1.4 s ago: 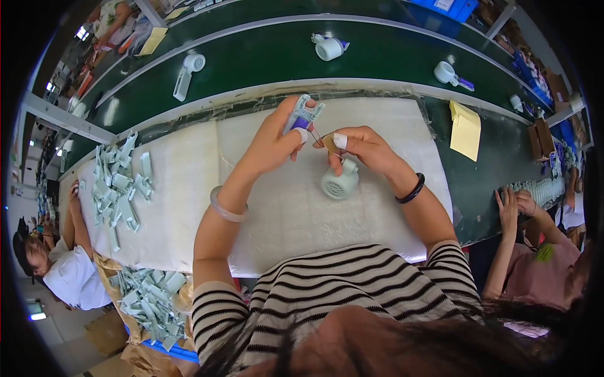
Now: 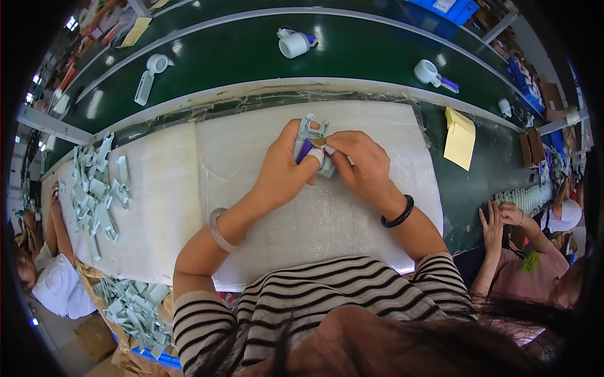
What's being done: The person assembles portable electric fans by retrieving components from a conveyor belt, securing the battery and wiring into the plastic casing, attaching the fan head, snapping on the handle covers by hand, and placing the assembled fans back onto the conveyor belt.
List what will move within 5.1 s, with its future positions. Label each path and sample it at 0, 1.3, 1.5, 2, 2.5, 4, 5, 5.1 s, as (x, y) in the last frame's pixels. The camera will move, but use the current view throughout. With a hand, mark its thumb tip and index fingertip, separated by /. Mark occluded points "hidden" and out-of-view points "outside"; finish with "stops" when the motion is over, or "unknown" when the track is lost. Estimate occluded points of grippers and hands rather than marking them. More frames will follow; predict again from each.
mint green portable fan with wired battery handle: (318, 151) (320, 152) (320, 153) (321, 156) (320, 158) (323, 165) (163, 75) (135, 76)
left hand: (317, 153)/(317, 130) (322, 151)/(322, 135) (324, 150)/(321, 138) (324, 150)/(322, 141) (321, 145)/(324, 135) (318, 153)/(324, 141) (153, 64)/(140, 63) (184, 56)/(166, 41)
right hand: (334, 150)/(331, 141) (334, 151)/(332, 143) (333, 151)/(332, 144) (332, 154)/(332, 147) (331, 151)/(331, 142) (330, 158)/(330, 151) (323, 139)/(320, 127) (331, 140)/(326, 129)

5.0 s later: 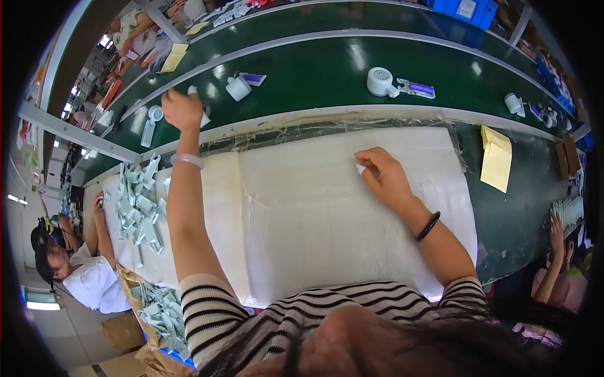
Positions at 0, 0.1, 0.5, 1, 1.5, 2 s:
mint green portable fan with wired battery handle: (201, 113) (174, 118) stops
mint green portable fan with wired battery handle: (241, 87) (241, 87) (242, 86) (349, 178) (373, 201) (378, 218)
left hand: (193, 93)/(181, 92) (223, 86)/(203, 71) (252, 101)/(237, 79) (348, 192)/(351, 152) (340, 179)/(347, 134) (341, 161)/(366, 166)
right hand: (361, 169)/(357, 158) (368, 170)/(363, 159) (366, 171)/(360, 157) (368, 150)/(353, 156) (365, 169)/(363, 181) (371, 189)/(376, 199)

